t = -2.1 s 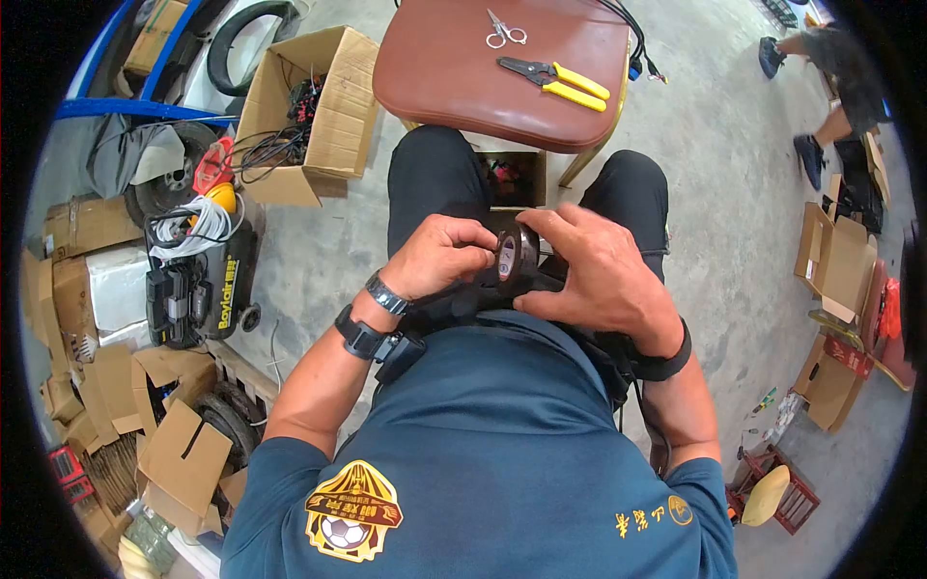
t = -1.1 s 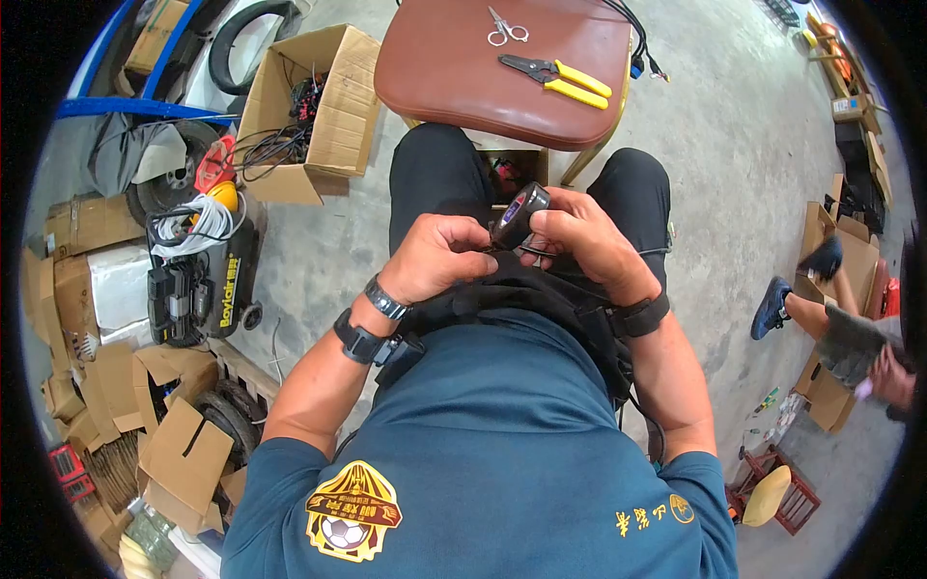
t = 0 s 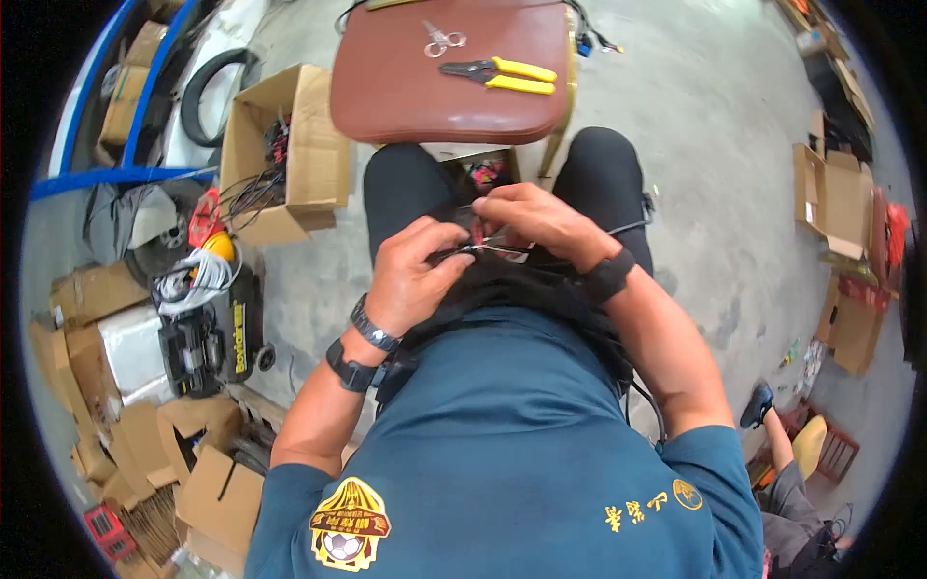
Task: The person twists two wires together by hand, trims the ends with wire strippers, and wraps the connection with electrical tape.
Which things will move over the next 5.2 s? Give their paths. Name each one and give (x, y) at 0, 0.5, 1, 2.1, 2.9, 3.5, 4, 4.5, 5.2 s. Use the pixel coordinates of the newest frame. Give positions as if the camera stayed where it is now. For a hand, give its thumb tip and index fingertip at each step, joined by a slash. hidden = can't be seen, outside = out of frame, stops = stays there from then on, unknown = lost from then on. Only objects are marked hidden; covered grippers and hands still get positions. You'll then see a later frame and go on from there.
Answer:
black electrical tape roll: (479, 227) (492, 236) (482, 237) (495, 259) (460, 178) (449, 196) (480, 241) (471, 240) (477, 254)
black cable with spliced wire ends: (514, 250) (568, 229) (560, 212) (535, 226) (518, 224) (531, 229) (473, 222) (541, 213) (543, 211)
left hand: (467, 258)/(463, 236) (455, 227)/(446, 231) (470, 208)/(466, 205) (454, 233)/(458, 222) (453, 240)/(440, 233) (458, 240)/(449, 232) (454, 235)/(447, 237) (461, 225)/(459, 227) (462, 242)/(469, 228)
right hand: (478, 204)/(483, 228) (506, 273)/(502, 251) (487, 265)/(483, 210) (522, 298)/(494, 253) (477, 198)/(454, 144) (446, 182)/(437, 159) (503, 248)/(489, 239) (467, 245)/(454, 214) (474, 238)/(468, 234)

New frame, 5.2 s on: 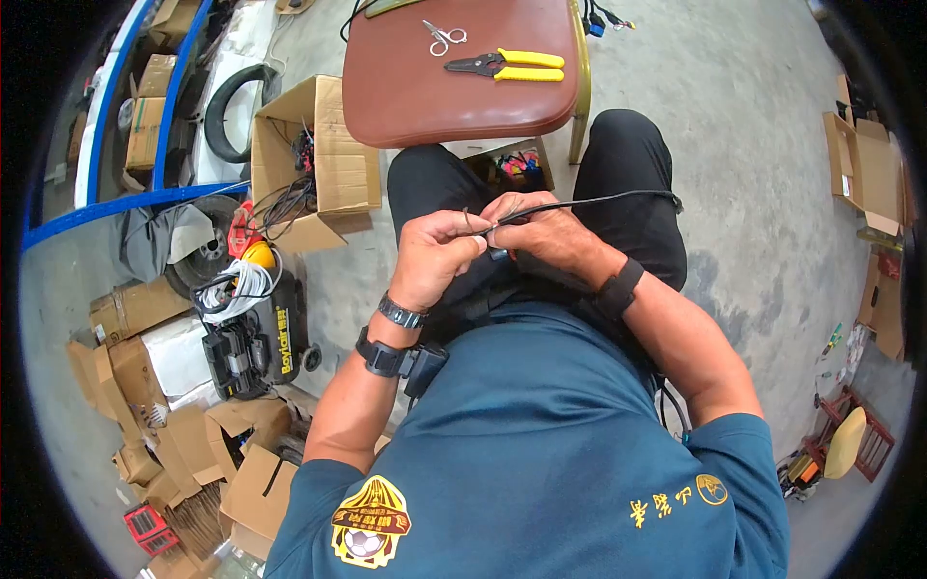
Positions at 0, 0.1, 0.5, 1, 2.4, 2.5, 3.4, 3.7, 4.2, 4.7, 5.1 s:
black electrical tape roll: (498, 253) (500, 258) (506, 272) (516, 255) (496, 209) (489, 203) (473, 193) (477, 198) (476, 192) (494, 233) (504, 240)
black cable with spliced wire ends: (562, 204) (564, 204) (566, 210) (562, 211) (483, 237) (482, 237) (554, 215) (554, 216) (569, 205) (575, 199) (578, 199)
left hand: (481, 242)/(488, 227) (479, 244)/(487, 227) (485, 230)/(487, 227) (481, 227)/(481, 225) (486, 247)/(481, 238) (485, 245)/(478, 238) (478, 236)/(472, 229) (478, 236)/(470, 228) (478, 217)/(468, 209) (479, 213)/(472, 212) (477, 209)/(472, 205)
right hand: (493, 237)/(488, 233) (494, 238)/(490, 234) (497, 242)/(488, 243) (522, 279)/(505, 240) (500, 224)/(519, 213) (488, 206)/(519, 209) (440, 156)/(491, 186) (454, 158)/(496, 190) (518, 263)/(510, 232) (493, 242)/(497, 244) (512, 251)/(515, 248)

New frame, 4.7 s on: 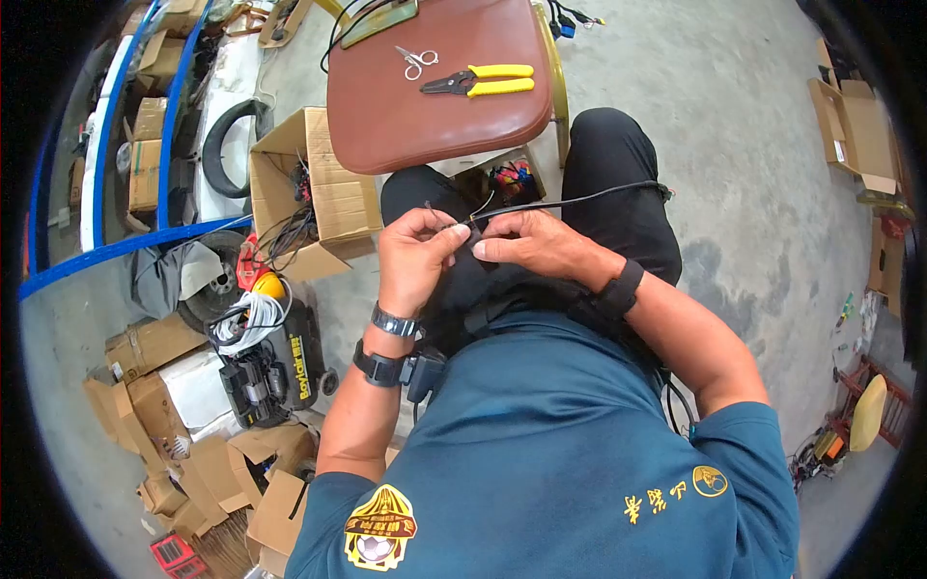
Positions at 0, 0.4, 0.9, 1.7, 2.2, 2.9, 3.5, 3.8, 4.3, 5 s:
black electrical tape roll: (479, 246) (490, 252) (499, 266) (516, 274) (501, 267) (471, 217) (444, 202) (436, 202) (427, 198) (435, 219)
black cable with spliced wire ends: (553, 204) (557, 204) (557, 205) (551, 217) (560, 218) (467, 252) (528, 220) (526, 221) (519, 223) (506, 222)
left hand: (463, 229)/(455, 228) (459, 225)/(455, 222) (466, 230)/(464, 219) (471, 247)/(467, 235) (473, 257)/(469, 245) (472, 255)/(465, 253) (470, 253)/(455, 251) (470, 252)/(456, 251) (469, 253)/(453, 256) (453, 259)/(453, 250)
right hand: (479, 255)/(485, 256) (498, 261)/(501, 259) (486, 238)/(471, 239) (512, 238)/(485, 242) (497, 252)/(498, 273) (475, 215)/(457, 178) (431, 187)/(425, 166) (422, 193)/(415, 168) (415, 198)/(410, 178) (407, 204)/(420, 198)

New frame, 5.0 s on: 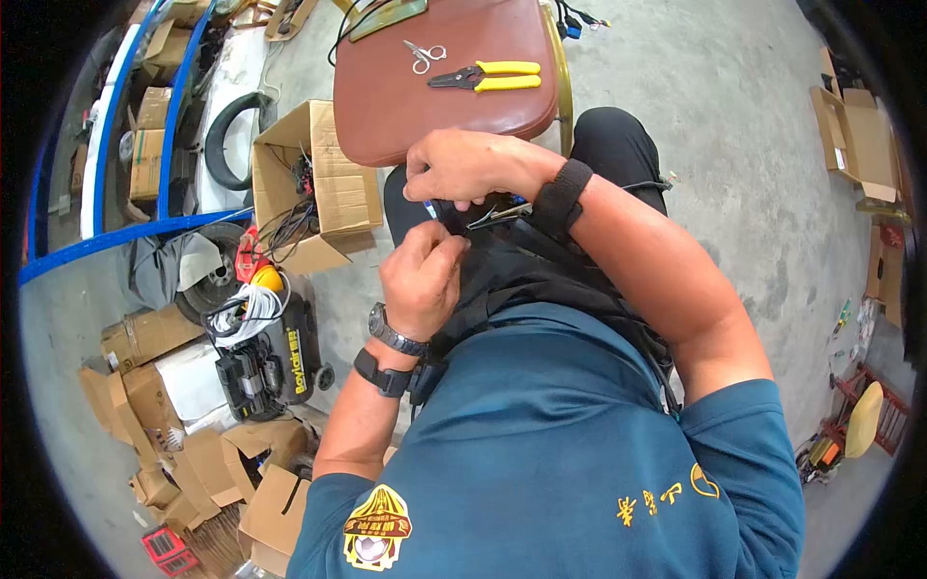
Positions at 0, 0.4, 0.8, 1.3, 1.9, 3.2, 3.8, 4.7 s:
black electrical tape roll: (442, 211) (480, 244) (462, 246) (496, 256) (493, 256) (455, 204) (459, 210) (456, 232)
black cable with spliced wire ends: (514, 216) (506, 213) (541, 196) (545, 192) (541, 210) (521, 219) (492, 217) (476, 201)
left hand: (459, 251)/(460, 243) (456, 236)/(453, 232) (443, 218)/(435, 213) (470, 217)/(467, 203) (466, 233)/(465, 217) (465, 246)/(457, 235) (457, 233)/(448, 219) (458, 241)/(443, 213)
right hand: (415, 195)/(427, 190) (406, 198)/(443, 193) (493, 256)/(484, 228) (473, 226)/(468, 235) (483, 290)/(489, 247) (455, 196)/(447, 180) (451, 193)/(462, 202) (473, 211)/(466, 203)

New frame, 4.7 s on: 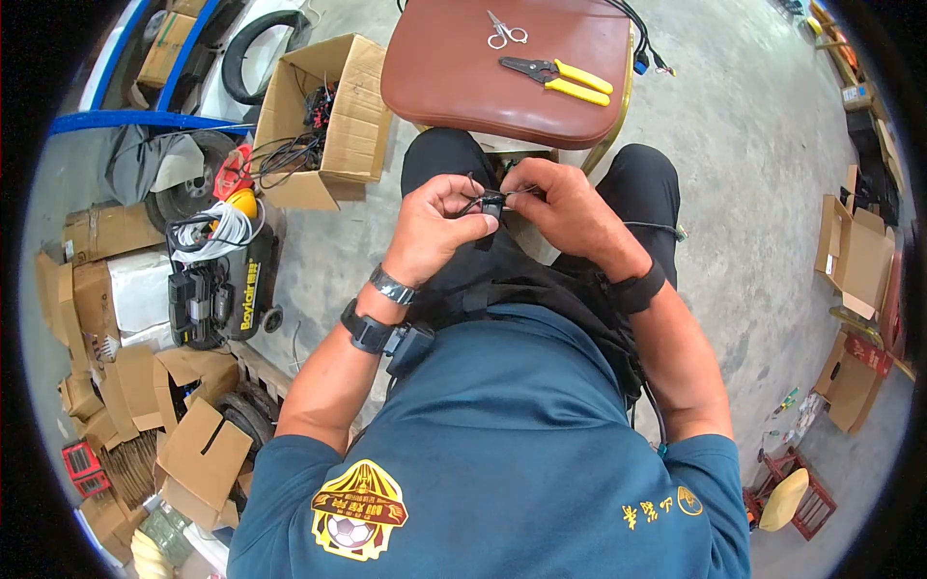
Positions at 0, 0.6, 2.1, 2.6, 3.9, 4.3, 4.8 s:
black electrical tape roll: (490, 214) (520, 193) (538, 221) (540, 225) (523, 168) (514, 176) (492, 181)
black cable with spliced wire ends: (521, 191) (589, 178) (643, 212) (633, 211) (564, 207) (568, 211) (548, 191)
left hand: (489, 223)/(482, 191) (523, 181)/(512, 163) (513, 194)/(510, 192) (508, 191)/(505, 190) (503, 225)/(492, 213) (499, 215)/(488, 207) (489, 199)/(478, 190)
right hand: (517, 199)/(511, 189) (511, 233)/(535, 190) (547, 258)/(539, 184) (551, 261)/(546, 188) (549, 159)/(526, 137) (526, 138)/(521, 167) (535, 144)/(536, 145)

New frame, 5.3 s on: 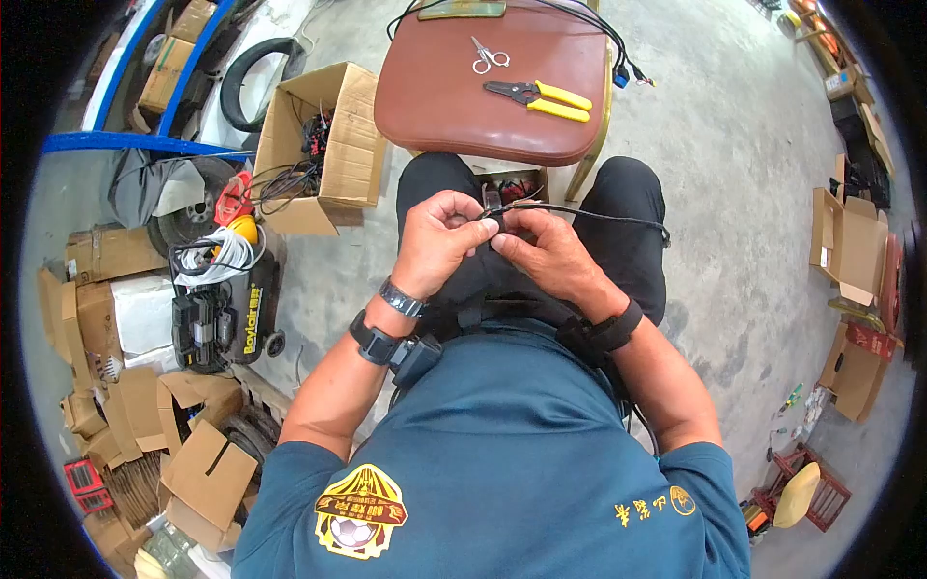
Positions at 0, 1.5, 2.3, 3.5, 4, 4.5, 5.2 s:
black electrical tape roll: (491, 236) (519, 261) (523, 215) (485, 195) (483, 209) (489, 236) (496, 248)
black cable with spliced wire ends: (565, 208) (533, 212) (497, 226) (545, 223) (555, 235) (545, 233) (522, 226)
left hand: (491, 221)/(484, 213) (486, 220)/(490, 214) (489, 241)/(492, 230) (476, 237)/(472, 225) (488, 246)/(490, 235) (488, 245)/(485, 242) (492, 253)/(483, 250)
right hand: (496, 239)/(500, 232) (528, 284)/(517, 234) (547, 194)/(524, 171) (485, 170)/(490, 184) (476, 185)/(495, 218) (534, 213)/(534, 208) (530, 233)/(536, 226)

